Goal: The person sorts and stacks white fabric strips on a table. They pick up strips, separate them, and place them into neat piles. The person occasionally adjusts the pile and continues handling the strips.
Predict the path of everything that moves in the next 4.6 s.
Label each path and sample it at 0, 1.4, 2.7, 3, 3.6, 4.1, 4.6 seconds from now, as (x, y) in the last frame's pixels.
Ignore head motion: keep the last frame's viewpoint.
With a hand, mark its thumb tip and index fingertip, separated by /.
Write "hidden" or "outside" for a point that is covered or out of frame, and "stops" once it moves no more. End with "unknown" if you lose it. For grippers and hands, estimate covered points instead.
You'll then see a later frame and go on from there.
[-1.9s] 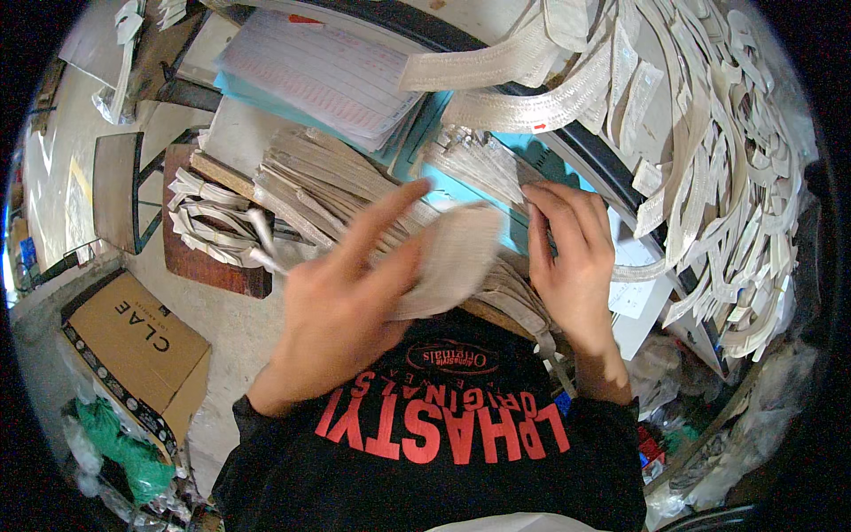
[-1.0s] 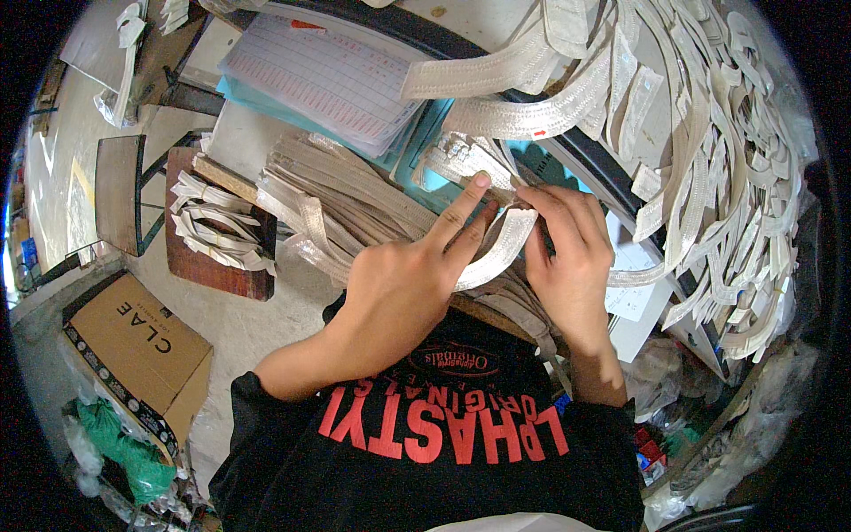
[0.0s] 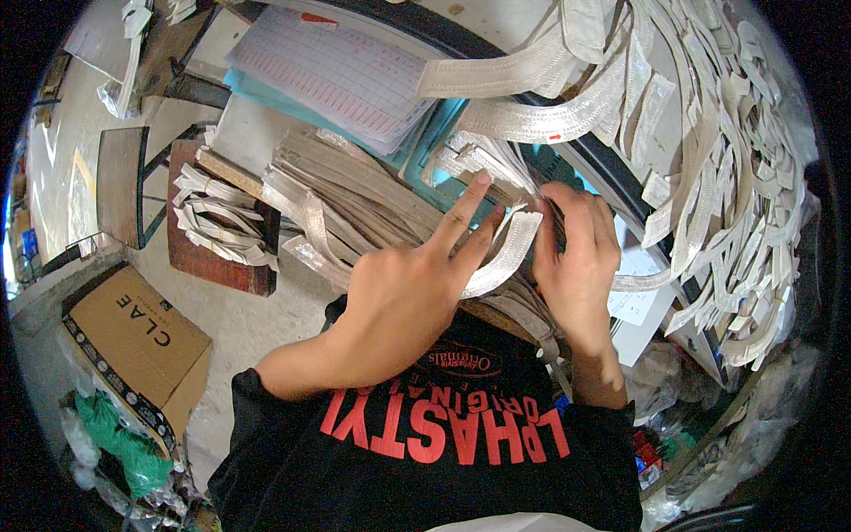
short stack of white fabric strips: (512, 176) (537, 169) (533, 178) (539, 170) stops
right hand: (545, 215)/(540, 187) (523, 207)/(533, 183) (534, 213)/(531, 194) (540, 204)/(539, 185) stops

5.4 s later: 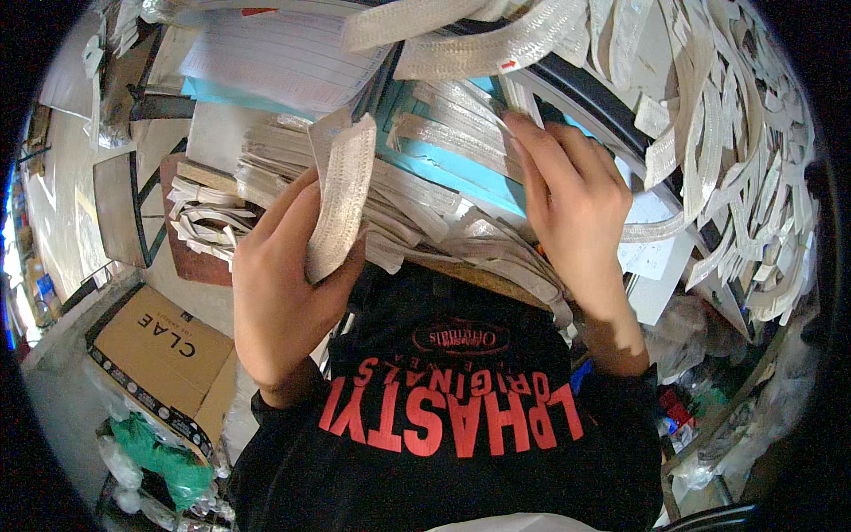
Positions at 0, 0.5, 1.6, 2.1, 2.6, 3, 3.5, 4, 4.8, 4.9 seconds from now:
small bundle of white fabric strips: (335, 226) (399, 233) (466, 230) (332, 265) (327, 252) (326, 251) (331, 249) (313, 264) (223, 240) (226, 237)
short stack of white fabric strips: (520, 108) (517, 108) (537, 150) (418, 228) (425, 249) (427, 254) (433, 262) (416, 278) (357, 369) (362, 371)
single white fabric strip: hidden hidden hidden hidden (495, 124) (495, 124) (492, 116) (519, 126) (650, 246) (653, 257)
left hand: (351, 237)/(337, 177) (371, 252)/(384, 208) (425, 254)/(445, 210) (421, 267)/(405, 244) (399, 237)/(397, 242) (405, 242)/(404, 246) (413, 245)/(411, 247) (411, 273)/(406, 245) (308, 367)/(336, 313) (315, 368)/(339, 313)
right hand: (525, 150)/(512, 119) (522, 153)/(515, 121) (541, 175)/(558, 149) (458, 267)/(451, 239) (513, 162)/(515, 133) (527, 145)/(535, 128) (517, 136)/(519, 116) (548, 147)/(549, 129) (634, 255)/(624, 222) (634, 266)/(624, 233)

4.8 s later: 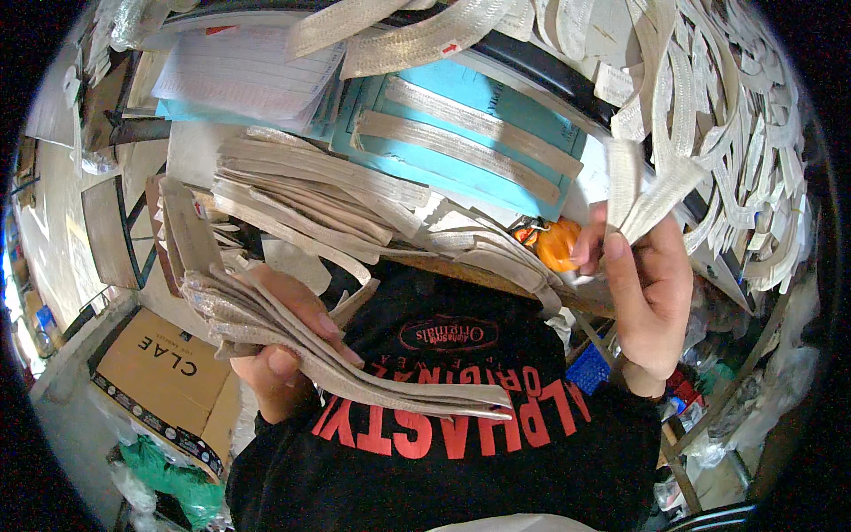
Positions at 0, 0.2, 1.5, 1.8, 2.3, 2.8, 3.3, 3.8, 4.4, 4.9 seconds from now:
small bundle of white fabric strips: (197, 250) (198, 247) (210, 235) (292, 263) (313, 253) (304, 234) (290, 237) (206, 306) (212, 288) (216, 280)
short stack of white fabric strips: (332, 368) (342, 370) (363, 329) (413, 283) (401, 241) (394, 212) (464, 134) (456, 125) (457, 125) (421, 138)
single white fabric strip: (628, 219) (634, 232) (505, 238) hidden hidden hidden hidden hidden hidden hidden
left hand: (280, 367)/(312, 315) (288, 368)/(314, 314) (314, 332)/(321, 282) (394, 264)/(391, 232) (391, 227)/(392, 206) (376, 206)/(387, 208) (334, 196)/(350, 166) (176, 280)/(200, 240) (153, 248)/(155, 244) (189, 255)/(213, 249)
right hand: (613, 232)/(599, 198) (616, 244)/(603, 211) (521, 283)/(518, 234) (472, 327)/(453, 266) (459, 271)/(470, 223) (457, 244)/(441, 176) (509, 185)/(506, 128) (495, 167)/(513, 119) (486, 172)/(490, 107) (411, 237)/(386, 190)

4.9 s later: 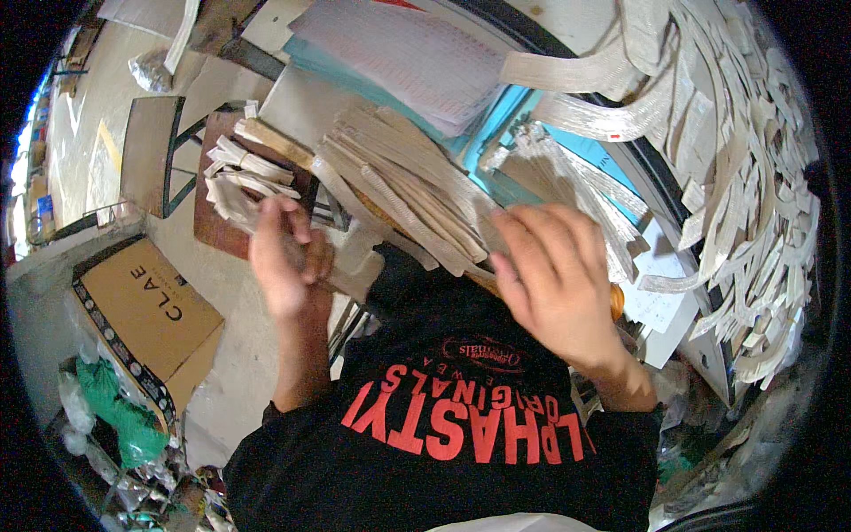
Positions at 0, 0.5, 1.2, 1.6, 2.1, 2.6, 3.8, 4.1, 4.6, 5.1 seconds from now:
small bundle of white fabric strips: (282, 239) (344, 233) (339, 226) (342, 223) (343, 220) stops
left hand: (262, 204)/(289, 207) (367, 207)/(365, 206) (369, 203)/(365, 214) (375, 198)/(370, 209) (377, 196)/(373, 205) stops
right hand: (500, 263)/(502, 216) (450, 249)/(446, 215) (440, 210)/(427, 169) (435, 204)/(423, 174) (447, 182)/(434, 153) (442, 187)/(441, 166) (445, 177)/(442, 165) (450, 178)/(437, 161) (437, 177)/(441, 161) (440, 182)/(432, 165)

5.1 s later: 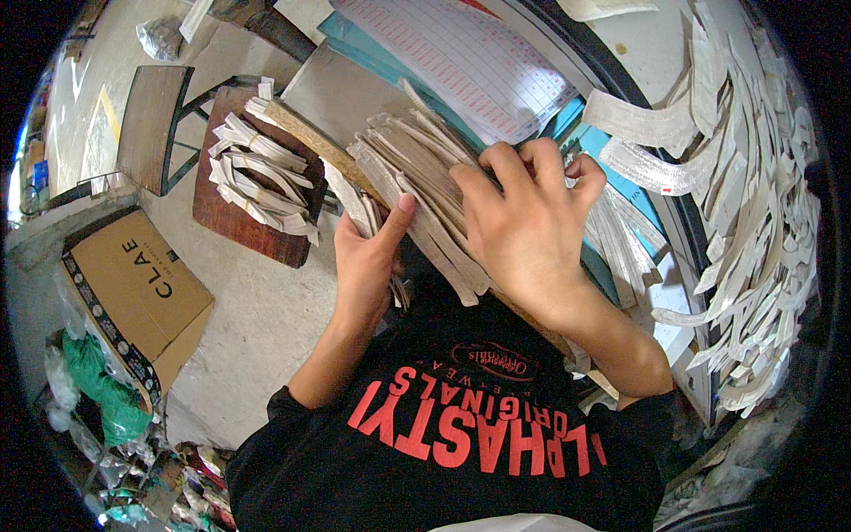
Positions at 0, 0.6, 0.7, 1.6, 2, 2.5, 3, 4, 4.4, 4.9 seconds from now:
left hand: (406, 195)/(401, 203) (407, 196)/(399, 201) (405, 195)/(398, 199) (392, 201)/(383, 209) (402, 197)/(387, 200) stops
right hand: (475, 195)/(470, 177) (452, 206)/(460, 187) (449, 216)/(459, 189) (441, 238)/(443, 222) (438, 243)/(443, 227) (442, 231)/(442, 218) (447, 217)/(440, 193) (457, 208)/(453, 193) (453, 211)/(449, 188) (447, 212)/(446, 188)

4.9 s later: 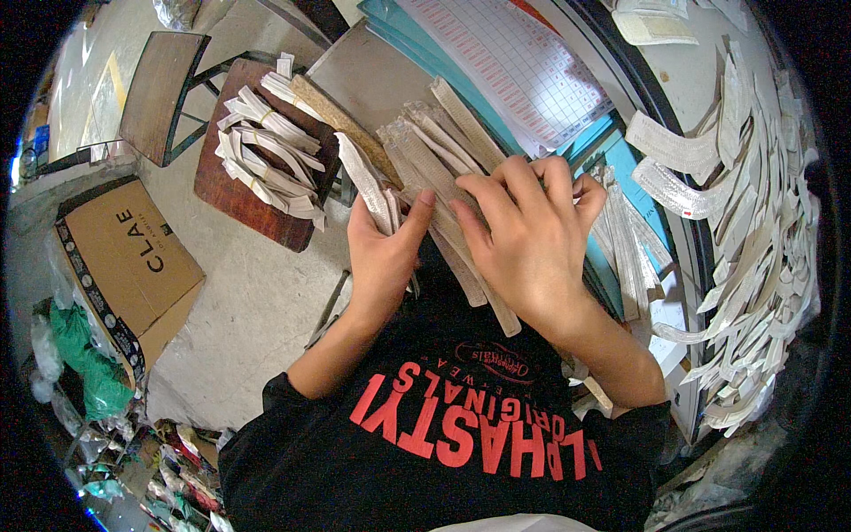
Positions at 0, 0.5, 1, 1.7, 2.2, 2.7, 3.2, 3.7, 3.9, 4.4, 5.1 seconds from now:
small bundle of white fabric strips: (379, 205) (379, 205) (380, 205) (380, 204) (382, 204) (380, 206) (376, 195) (381, 171) (390, 166) (397, 150) (356, 110)
large stack of off-white fabric strips: (455, 182) (454, 182) (454, 182) (454, 183) (453, 183) (454, 184) (484, 202) stops
thin bunch of white fabric strips: hidden hidden hidden (470, 159) (470, 161) (472, 165) (480, 198) (522, 237) (543, 268) (574, 322) (574, 298)
left hand: (427, 189)/(407, 186) (427, 188)/(408, 186) (427, 189)/(409, 185) (428, 190)/(408, 186) (429, 189)/(410, 188) (422, 189)/(404, 193) (420, 188)/(391, 171) (420, 171)/(390, 153) (421, 176)/(392, 158) (415, 168)/(384, 161) (385, 114)/(360, 106)
right hand: (468, 209)/(471, 186) (470, 204)/(476, 187) (479, 206)/(478, 190) (479, 191)/(481, 182) (473, 199)/(477, 188) (472, 202)/(481, 197) (482, 218)/(492, 205) (528, 275)/(536, 265) (543, 291)/(563, 303) (557, 332)/(602, 362) (563, 316)/(604, 330)

